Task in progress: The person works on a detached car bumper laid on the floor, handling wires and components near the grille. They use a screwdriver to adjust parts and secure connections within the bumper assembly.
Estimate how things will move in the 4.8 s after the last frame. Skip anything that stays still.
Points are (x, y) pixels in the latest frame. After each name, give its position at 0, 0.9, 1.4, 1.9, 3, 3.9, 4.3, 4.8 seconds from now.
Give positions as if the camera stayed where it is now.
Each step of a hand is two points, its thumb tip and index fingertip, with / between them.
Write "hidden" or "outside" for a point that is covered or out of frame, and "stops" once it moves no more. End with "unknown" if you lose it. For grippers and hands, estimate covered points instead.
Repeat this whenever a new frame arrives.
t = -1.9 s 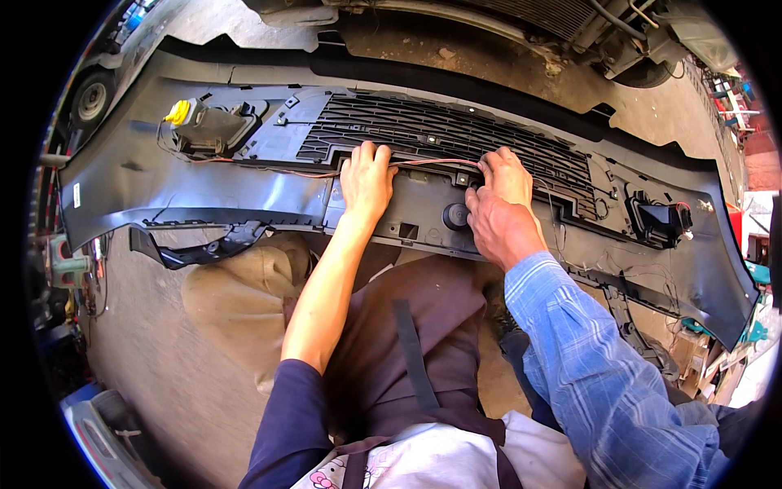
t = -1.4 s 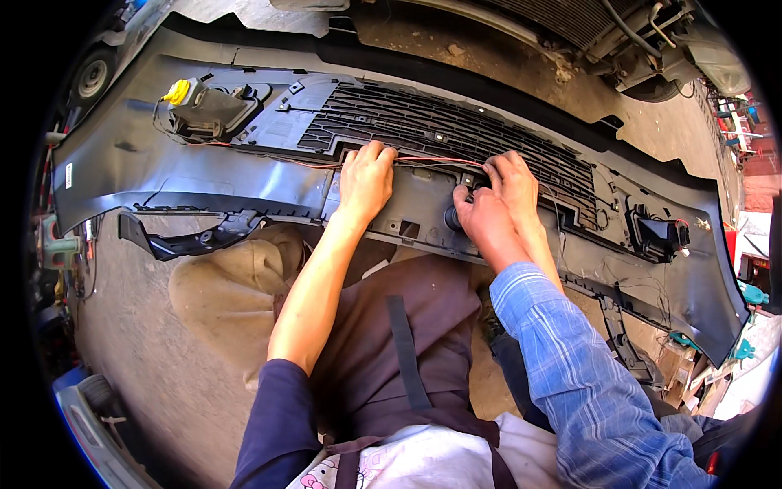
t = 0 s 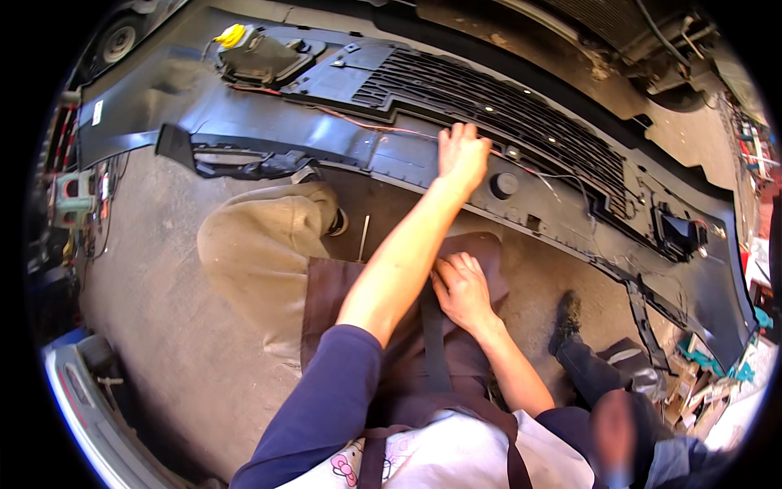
orange-handled screwdriver: (363, 247) (367, 230) (481, 276) (557, 217) (568, 181) (549, 132) (547, 135) (551, 129)
thin red and black wires: (430, 137) (435, 146) (458, 149) stops
left hand: (481, 152)/(482, 148) (488, 161)/(489, 152) (447, 160)/(440, 152) (490, 152)/(495, 158) (504, 157)/(504, 161) (511, 157)/(503, 167) stops
right hand: (436, 274)/(436, 264) (352, 252)/(352, 245) (483, 292)/(476, 254) (560, 260)/(573, 224) (588, 201)/(586, 193) (573, 131)/(581, 115) (591, 141)/(583, 123) (583, 134)/(581, 109)

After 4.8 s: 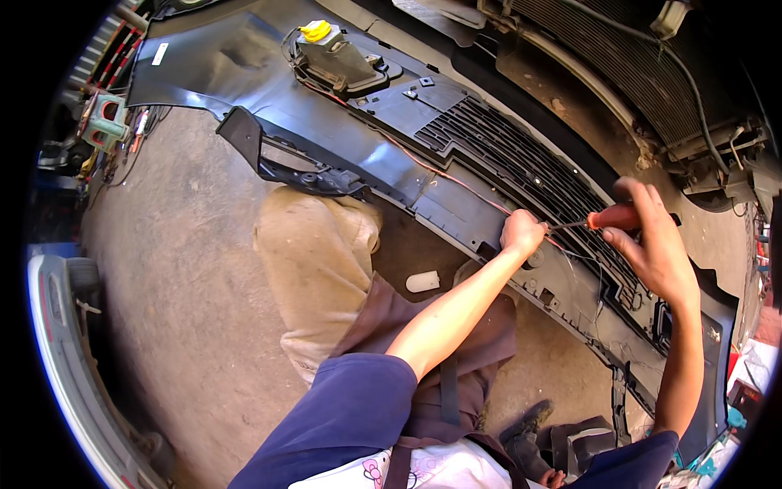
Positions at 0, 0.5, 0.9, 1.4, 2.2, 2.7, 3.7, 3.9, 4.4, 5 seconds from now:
orange-handled screwdriver: (593, 221) (593, 223) (597, 223) (600, 217) (602, 224) (616, 247) (476, 285) hidden hidden hidden
thin red and black wires: (499, 207) (499, 207) (499, 207) (499, 207) (499, 207) (499, 207) (529, 228) stops
left hand: (545, 227)/(535, 233) (544, 225)/(534, 233) (545, 226)/(534, 233) (544, 226)/(535, 233) (540, 221)/(531, 227) (543, 230)/(543, 222) (525, 206)/(522, 210) stops
right hand: (619, 231)/(623, 208) (620, 213)/(617, 208) (626, 219)/(620, 206) (626, 217)/(627, 198) (624, 217)/(625, 200) (647, 255)/(652, 241) (494, 295)/(502, 290) (550, 260)/(561, 249) (549, 251)/(553, 249) (543, 245)/(548, 248)

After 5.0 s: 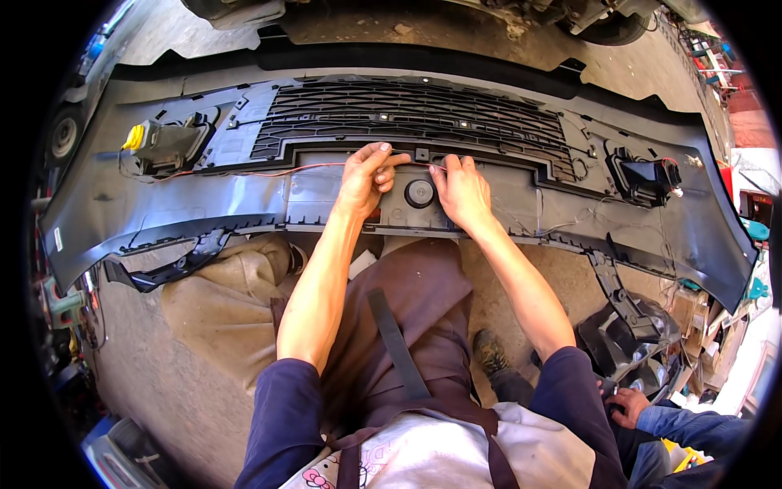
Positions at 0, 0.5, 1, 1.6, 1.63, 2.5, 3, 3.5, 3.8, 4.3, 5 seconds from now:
left hand: (386, 144)/(388, 148) (384, 145)/(389, 148) (381, 147)/(388, 152) (397, 166)/(401, 170) (398, 163)/(403, 168) (402, 155)/(408, 156) (402, 156)/(409, 157) (403, 156)/(408, 156) (403, 157)/(408, 157) (399, 163)/(405, 165) (405, 163)/(409, 163)
right hand: (439, 171)/(447, 170) (436, 166)/(444, 166) (431, 161)/(428, 163) (433, 162)/(432, 162) (433, 162)/(432, 161) (437, 160)/(431, 162) (442, 165)/(448, 165) (439, 165)/(433, 168) (435, 155)/(435, 161) (434, 158)/(433, 161) (430, 156)/(430, 157)

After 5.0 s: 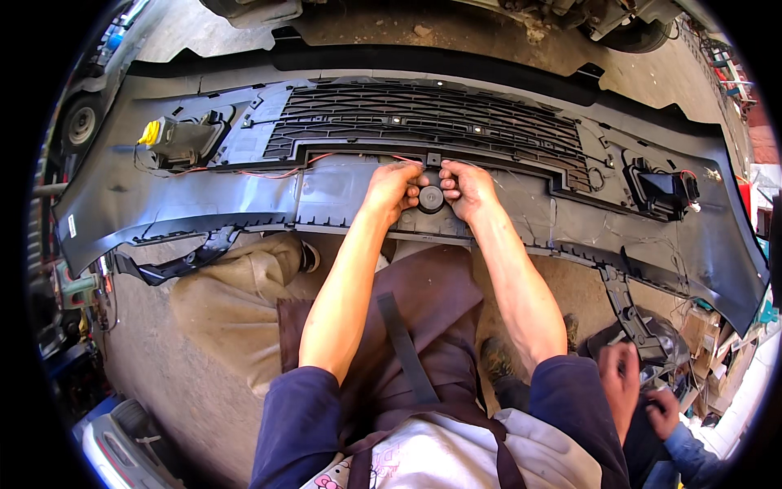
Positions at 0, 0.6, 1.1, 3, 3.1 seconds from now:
right hand: (444, 161)/(443, 162) (445, 167)/(443, 167) (449, 167)/(447, 168) (447, 174)/(440, 180) (446, 174)/(439, 180)

